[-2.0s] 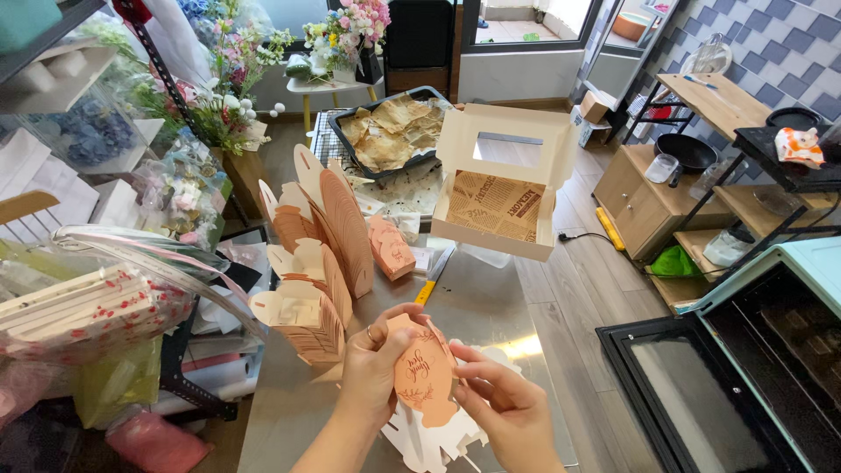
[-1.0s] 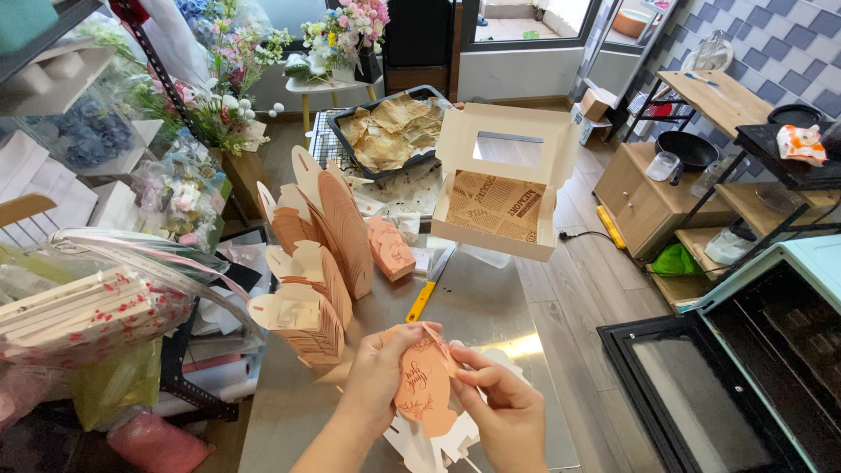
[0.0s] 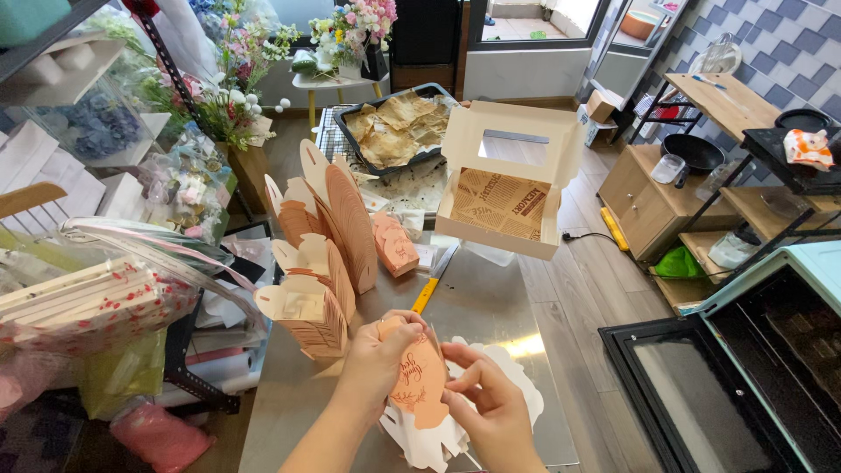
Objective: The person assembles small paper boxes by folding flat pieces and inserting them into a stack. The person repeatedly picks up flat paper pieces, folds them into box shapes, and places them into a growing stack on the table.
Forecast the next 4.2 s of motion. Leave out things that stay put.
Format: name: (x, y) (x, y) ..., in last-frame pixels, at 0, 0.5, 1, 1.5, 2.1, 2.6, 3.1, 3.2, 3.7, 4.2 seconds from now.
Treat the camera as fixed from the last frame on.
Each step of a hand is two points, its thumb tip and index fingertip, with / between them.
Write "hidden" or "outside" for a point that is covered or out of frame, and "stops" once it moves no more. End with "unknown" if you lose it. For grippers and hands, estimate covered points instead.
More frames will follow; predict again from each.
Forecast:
peach paper box with printed lettering: (418, 373) (409, 378) (440, 375) (442, 361) (437, 365) (439, 372) (433, 426) (431, 422) (438, 405) (436, 393)
left hand: (413, 328)/(418, 330) (405, 341)/(416, 336) (422, 347)/(429, 338) (423, 339)/(433, 335) (425, 335)/(432, 324) (434, 342)/(441, 330) (442, 396)/(444, 397) (440, 375)/(441, 387) (431, 338)/(435, 352) (421, 356)/(420, 336)
right hand: (446, 392)/(454, 391) (471, 369)/(466, 369) (471, 361)/(469, 339) (491, 366)/(479, 346) (479, 364)/(478, 356) (467, 376)/(466, 355) (449, 401)/(455, 386) (449, 394)/(459, 382) (452, 382)/(465, 368) (457, 366)/(474, 364)

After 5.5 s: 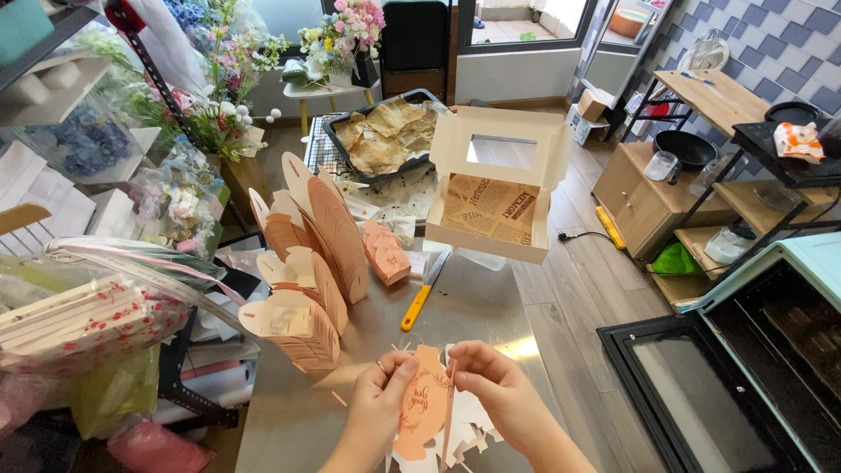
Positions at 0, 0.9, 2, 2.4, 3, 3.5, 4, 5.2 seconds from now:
peach paper box with printed lettering: (424, 401) (426, 389) (260, 286) (275, 281) hidden hidden hidden hidden
short stack of nested peach boxes: (385, 254) (385, 254) (385, 254) (385, 254) (385, 254) (396, 249) (380, 317) (384, 347)
left hand: (410, 364)/(421, 369) (433, 396)/(419, 383) (317, 351)/(266, 310) (311, 346)/(290, 312) (313, 350)/(282, 306) (318, 363)/(277, 320) (379, 396)/(359, 372) (398, 363)/(372, 337)
right hand: (460, 376)/(450, 354) (437, 382)/(436, 358) (268, 317)/(243, 301) (294, 332)/(280, 320) (372, 242)/(376, 237) (388, 272)/(410, 233) (374, 350)/(399, 285) (411, 358)/(409, 356)

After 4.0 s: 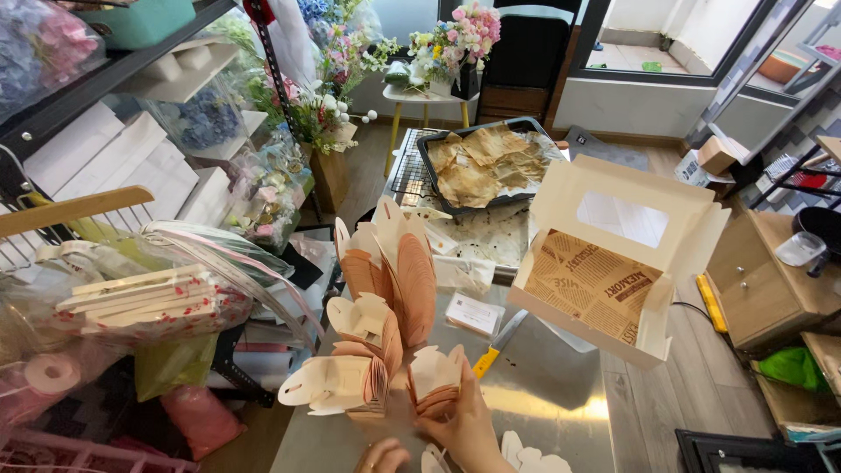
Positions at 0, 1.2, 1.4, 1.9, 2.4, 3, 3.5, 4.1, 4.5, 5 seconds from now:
short stack of nested peach boxes: (435, 382) (430, 414) (431, 408) (425, 377) (435, 408) stops
peach paper box with printed lettering: hidden hidden hidden outside outside outside outside outside outside (466, 450)
left hand: (415, 466)/(399, 430) (442, 432)/(420, 392) (437, 423)/(422, 394) outside/(422, 441) outside/(459, 464) (478, 467)/(474, 462) outside outside outside/(492, 471) outside
right hand: (420, 418)/(463, 348) (460, 439)/(458, 435) (449, 431)/(441, 417) (446, 395)/(443, 358) outside outside outside outside outside outside

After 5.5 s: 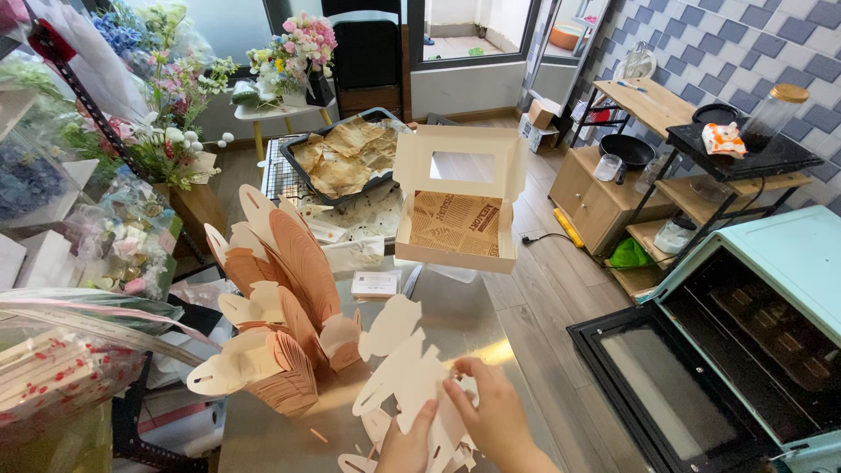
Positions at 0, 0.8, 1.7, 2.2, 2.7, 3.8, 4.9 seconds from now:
peach paper box with printed lettering: (407, 371) (439, 398) (429, 405) (434, 425) (439, 399) (426, 406) (447, 396)
left hand: (430, 401)/(428, 400) (369, 398)/(420, 384) (424, 400)/(432, 389) (412, 400)/(425, 381) (386, 386)/(399, 345) (404, 374)/(420, 364) (424, 381)/(422, 369)
right hand: (447, 385)/(455, 374) (453, 374)/(452, 366) (435, 392)/(432, 369) (443, 384)/(439, 354) (477, 392)/(471, 372) (484, 405)/(473, 393) (467, 401)/(468, 363)

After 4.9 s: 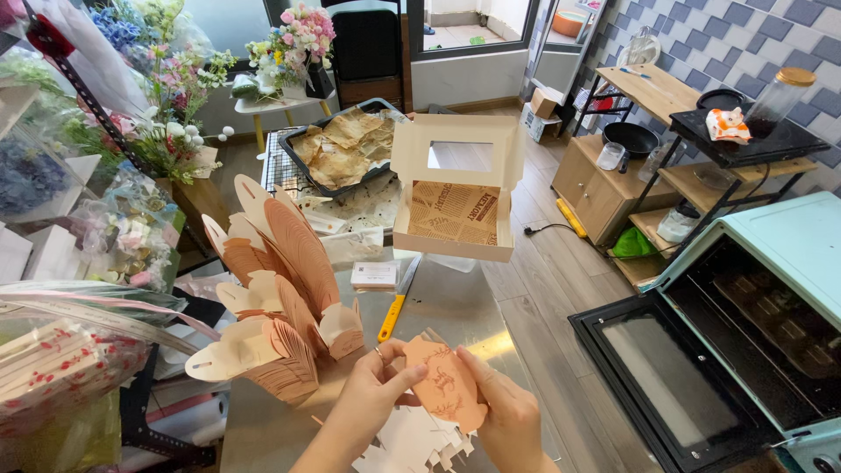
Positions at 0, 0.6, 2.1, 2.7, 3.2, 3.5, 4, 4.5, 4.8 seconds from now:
peach paper box with printed lettering: (444, 384) (421, 427) (406, 381) (339, 298) (342, 307) (342, 307) hidden hidden hidden
flat die-cut paper box blank: hidden hidden hidden (416, 397) (416, 397) (432, 403) (429, 409) (441, 408) (450, 416)
left hand: (420, 368)/(419, 357) (425, 402)/(410, 395) (398, 374)/(382, 365) (339, 414)/(332, 410) (369, 441)/(348, 419) outside/(362, 421) outside/(368, 415) (416, 464)/(423, 447) (417, 457)/(432, 426)
right hand: (463, 388)/(463, 351) (435, 406)/(459, 398) (412, 385)/(412, 346) (356, 317)/(333, 306) (389, 363)/(389, 336) (461, 383)/(483, 337) (469, 392)/(487, 347) (468, 375)/(470, 354) (466, 383)/(474, 353)

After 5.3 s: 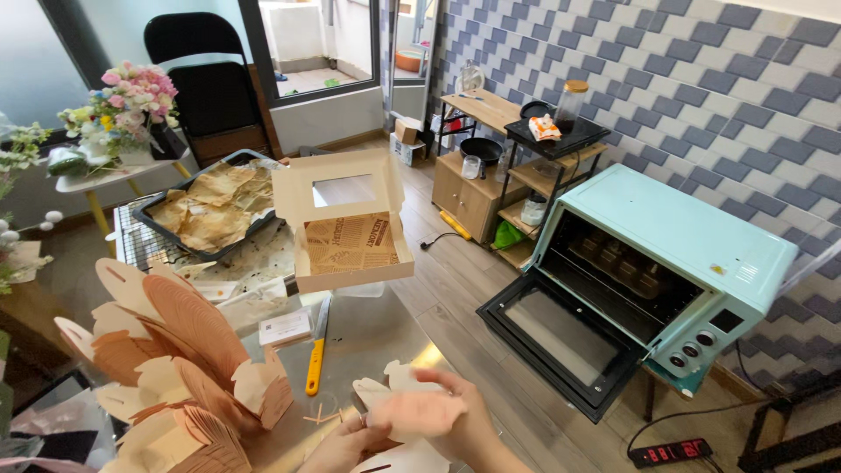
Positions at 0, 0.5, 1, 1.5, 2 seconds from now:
flat die-cut paper box blank: (414, 418) (476, 464) (556, 427) outside outside
left hand: (382, 423)/(393, 418) (442, 436)/(460, 417) (594, 472)/(587, 455) outside outside
right hand: (419, 409)/(414, 392) (477, 427)/(480, 405) (657, 463)/(648, 456) outside outside

